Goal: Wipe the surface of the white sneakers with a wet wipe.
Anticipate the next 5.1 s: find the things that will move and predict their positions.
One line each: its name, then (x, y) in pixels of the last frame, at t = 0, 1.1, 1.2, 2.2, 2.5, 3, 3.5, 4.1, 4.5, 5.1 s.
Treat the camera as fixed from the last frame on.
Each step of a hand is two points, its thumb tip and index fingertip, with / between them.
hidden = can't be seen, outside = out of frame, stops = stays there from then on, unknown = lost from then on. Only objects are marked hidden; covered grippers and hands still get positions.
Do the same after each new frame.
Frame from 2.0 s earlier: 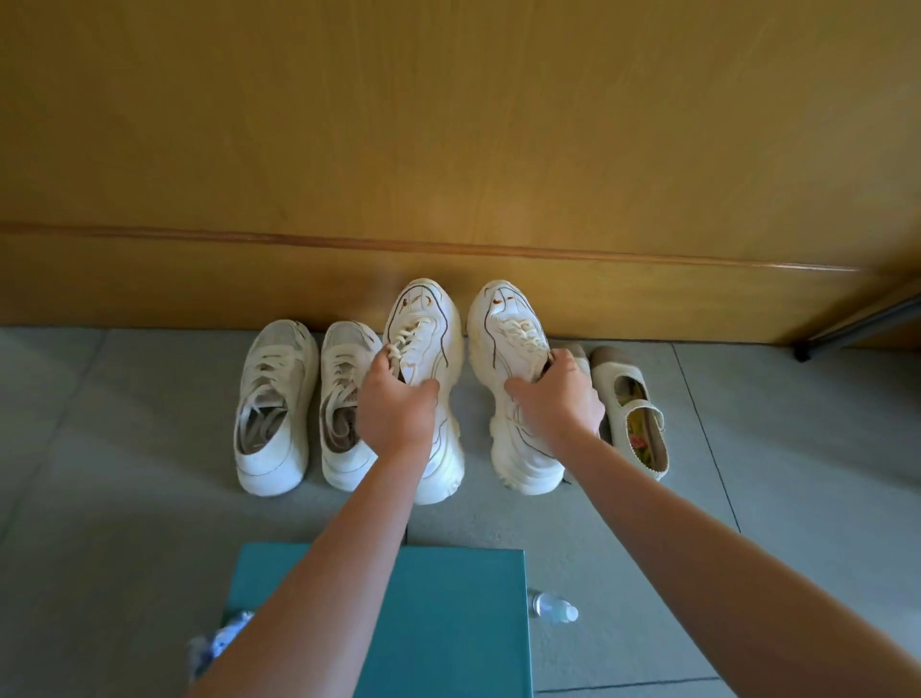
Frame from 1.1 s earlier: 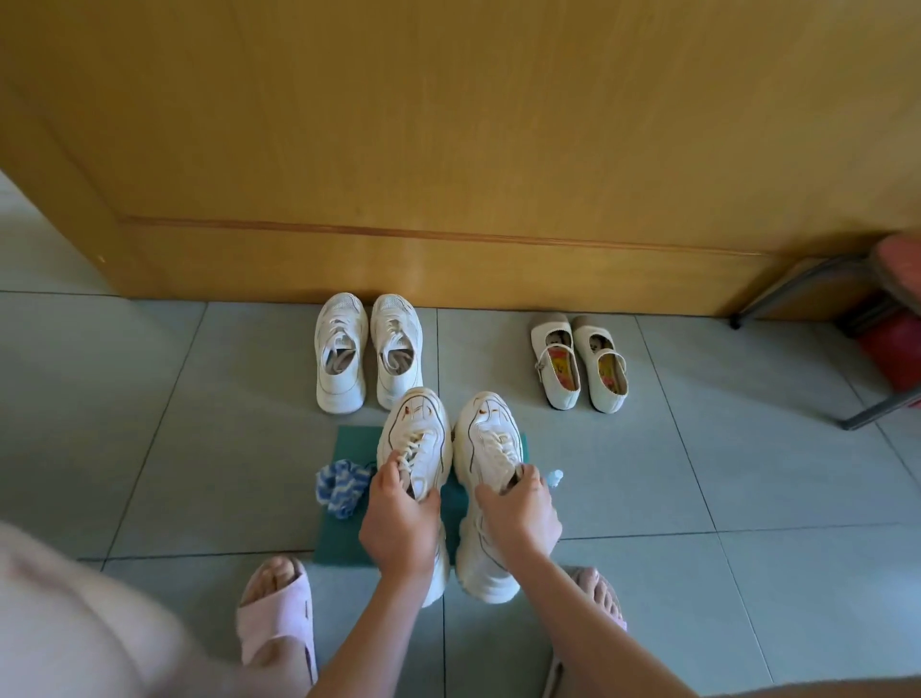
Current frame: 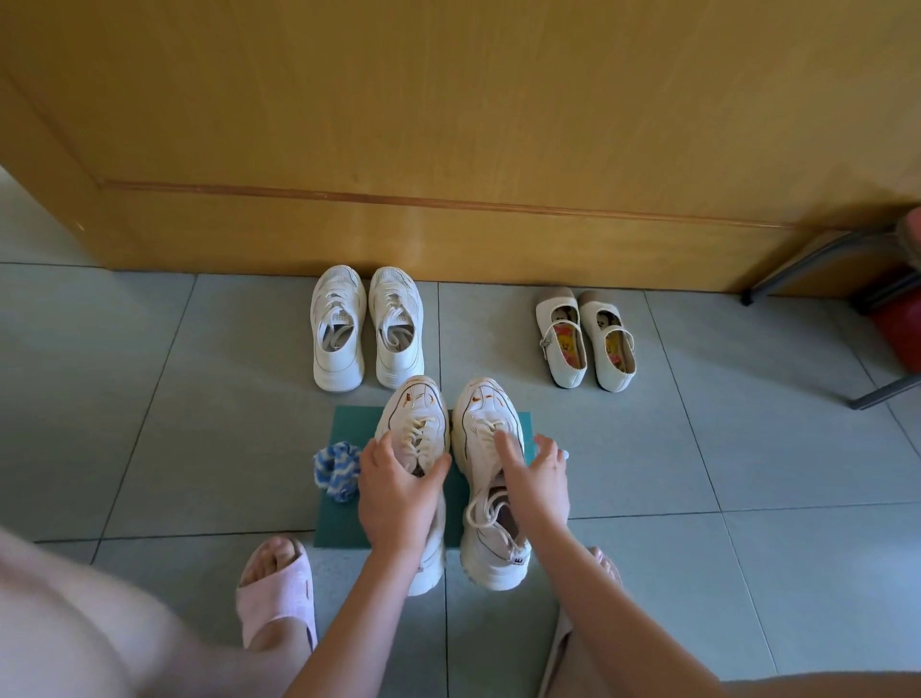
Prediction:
small clear spray bottle: (563, 456) (563, 456) (563, 456) (554, 436) (563, 383) (542, 377) (528, 389) (511, 378) (507, 367) hidden
left hand: (446, 450)/(393, 430) (422, 426)/(406, 405) (421, 425)/(407, 402) (412, 434)/(400, 416) (412, 434)/(403, 422) (412, 438)/(404, 428) stops
right hand: (501, 430)/(536, 433) (573, 430)/(566, 425) (574, 449)/(566, 438) (547, 439)/(555, 437) (554, 372)/(544, 376) (565, 337)/(528, 373) (507, 369)/(524, 399) (490, 357)/(507, 385) (488, 344)/(500, 372) (409, 350)/(433, 368)

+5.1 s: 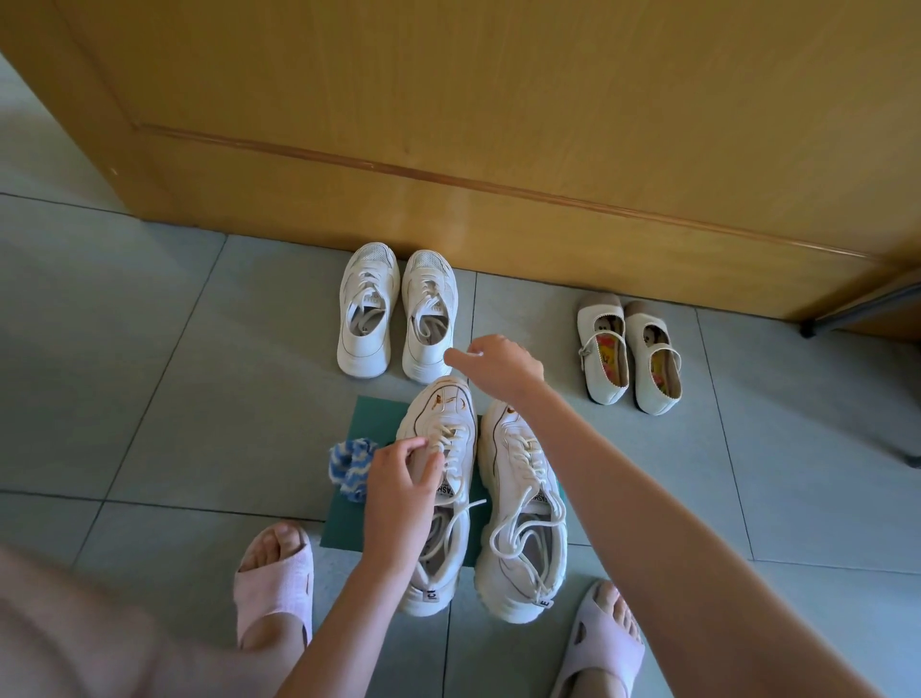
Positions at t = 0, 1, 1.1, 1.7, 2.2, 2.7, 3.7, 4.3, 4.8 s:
blue wavy-striped wipe: (351, 468) (351, 468) (351, 468) (351, 468) (368, 459) (360, 459) (482, 402) (474, 419) (498, 416)
left hand: (440, 449)/(427, 436) (439, 448)/(428, 437) (439, 449)/(428, 436) (383, 446)/(377, 426) (382, 467)/(368, 434) (358, 445)/(363, 434) (426, 388)/(438, 374) (452, 392)/(458, 390) (462, 389)/(475, 392)
right hand: (448, 349)/(470, 372) (543, 368)/(557, 400) (549, 386)/(566, 410) (588, 484)/(591, 474) (596, 526)/(600, 485) (649, 431)/(632, 386) (481, 375)/(484, 370) (491, 394)/(486, 388) (501, 397)/(501, 394)

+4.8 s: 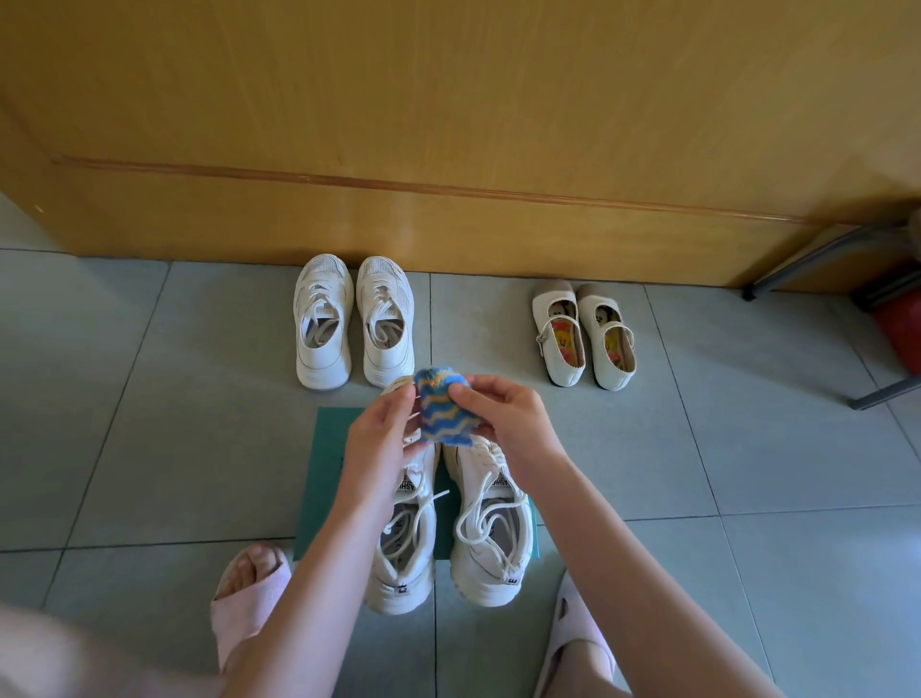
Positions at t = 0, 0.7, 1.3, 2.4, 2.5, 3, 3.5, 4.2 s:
blue wavy-striped wipe: (445, 407) (495, 383) (473, 383) (491, 384) (498, 390) (533, 412) (466, 393) (470, 399)
left hand: (410, 386)/(424, 387) (447, 403)/(467, 401) (502, 459)/(457, 437) (501, 463)/(460, 444) (501, 463)/(458, 443) (497, 465)/(452, 440) stops
right hand: (448, 389)/(450, 386) (493, 381)/(499, 359) (475, 388)/(472, 374) (489, 389)/(486, 373) (494, 397)/(492, 381) (524, 408)/(522, 404) (481, 412)/(463, 397) (474, 408)/(463, 400)

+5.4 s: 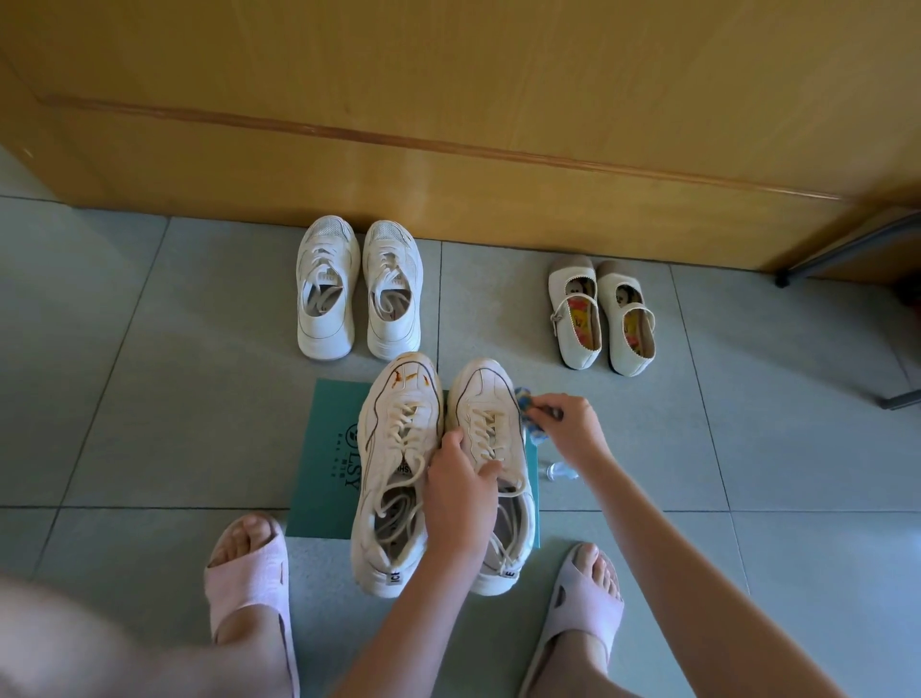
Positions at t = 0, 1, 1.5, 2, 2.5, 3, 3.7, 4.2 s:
blue wavy-striped wipe: (535, 414) (491, 385) (521, 398) (470, 373) (489, 359) (464, 363) (528, 399) (501, 373)
right hand: (534, 409)/(527, 400) (498, 398)/(486, 388) (525, 400)/(508, 394) (468, 382)/(460, 370) (487, 365)/(472, 359) (467, 358)/(453, 357) (535, 395)/(524, 384) (498, 360)/(492, 363)

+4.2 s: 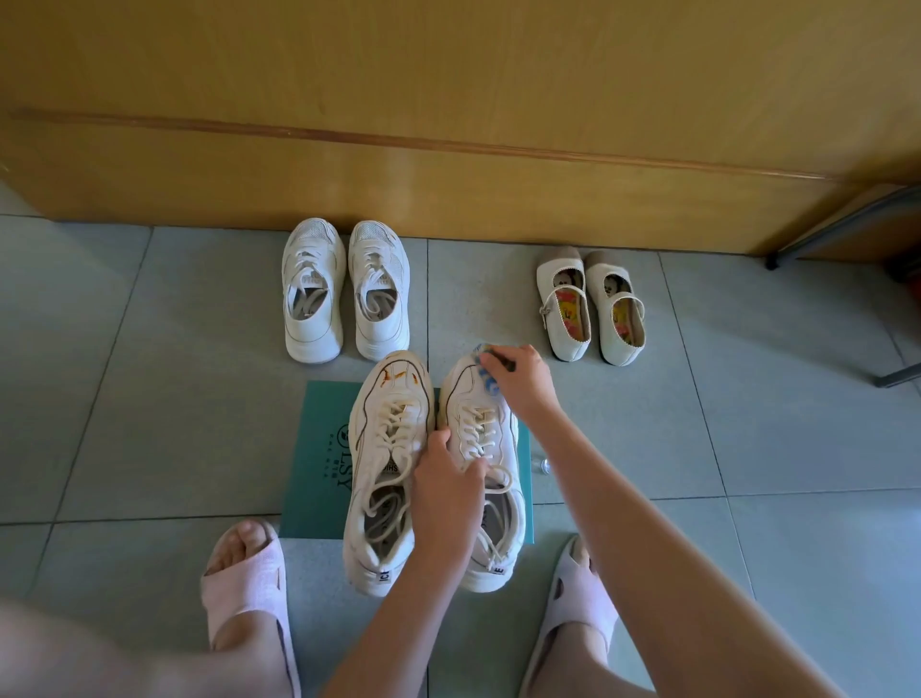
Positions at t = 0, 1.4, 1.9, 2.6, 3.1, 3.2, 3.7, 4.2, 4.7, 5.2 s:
blue wavy-striped wipe: (489, 368) (515, 382) (525, 440) (520, 415) (538, 518) (546, 513) (533, 513) (528, 564) (568, 517) (450, 437)
left hand: (482, 451)/(447, 423) (488, 453)/(449, 426) (485, 453)/(449, 428) (489, 453)/(453, 429) (491, 448)/(450, 428) (492, 448)/(451, 427) (486, 458)/(451, 427) (481, 454)/(449, 428) (497, 436)/(479, 411) (445, 406)/(450, 403)
right hand: (485, 356)/(480, 359) (514, 385)/(514, 374) (514, 437)/(520, 440) (512, 411)/(513, 398) (529, 500)/(522, 484) (539, 495)/(533, 477) (526, 496)/(523, 476) (525, 556)/(526, 535) (566, 510)/(572, 483) (486, 412)/(476, 404)

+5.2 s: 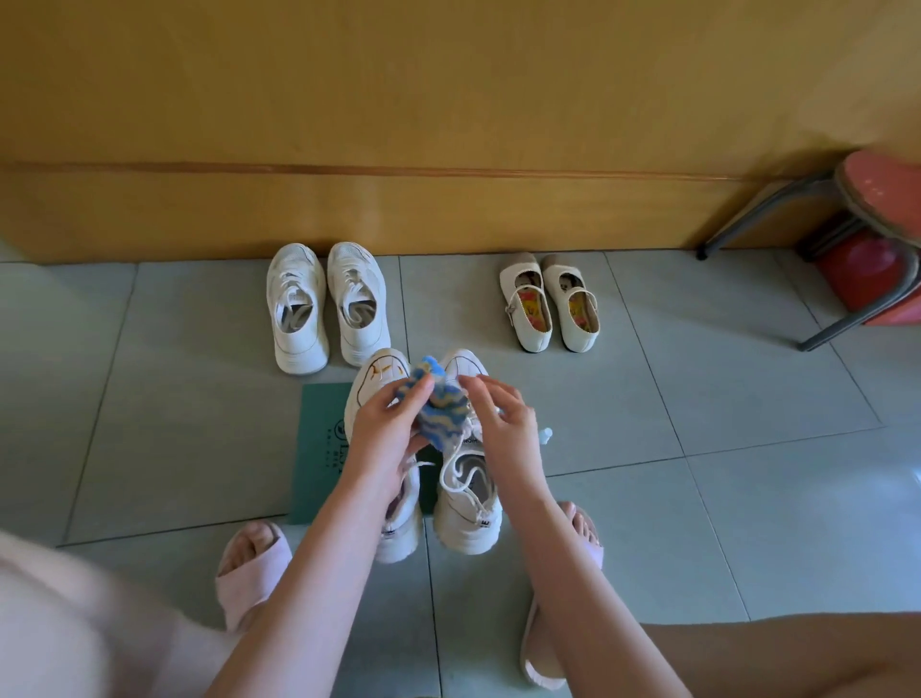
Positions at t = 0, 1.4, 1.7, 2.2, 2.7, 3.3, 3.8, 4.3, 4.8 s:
chunky white sneaker with dark piping (right foot): (466, 452) (486, 444) stops
blue wavy-striped wipe: (437, 404) (462, 387) (468, 423) (478, 393) (494, 427) (479, 395) (489, 436) (481, 406) (473, 429)
left hand: (431, 377)/(435, 378) (471, 374)/(459, 397) (479, 415)/(469, 432) (489, 381)/(475, 395) (501, 422)/(487, 426) (488, 385)/(475, 398) (501, 431)/(487, 449) (490, 395)/(478, 407) (480, 419)/(472, 437)
right hand: (465, 380)/(456, 376) (491, 441)/(507, 398) (493, 439)/(507, 397) (503, 436)/(513, 397) (513, 435)/(512, 403) (512, 436)/(509, 403) stops

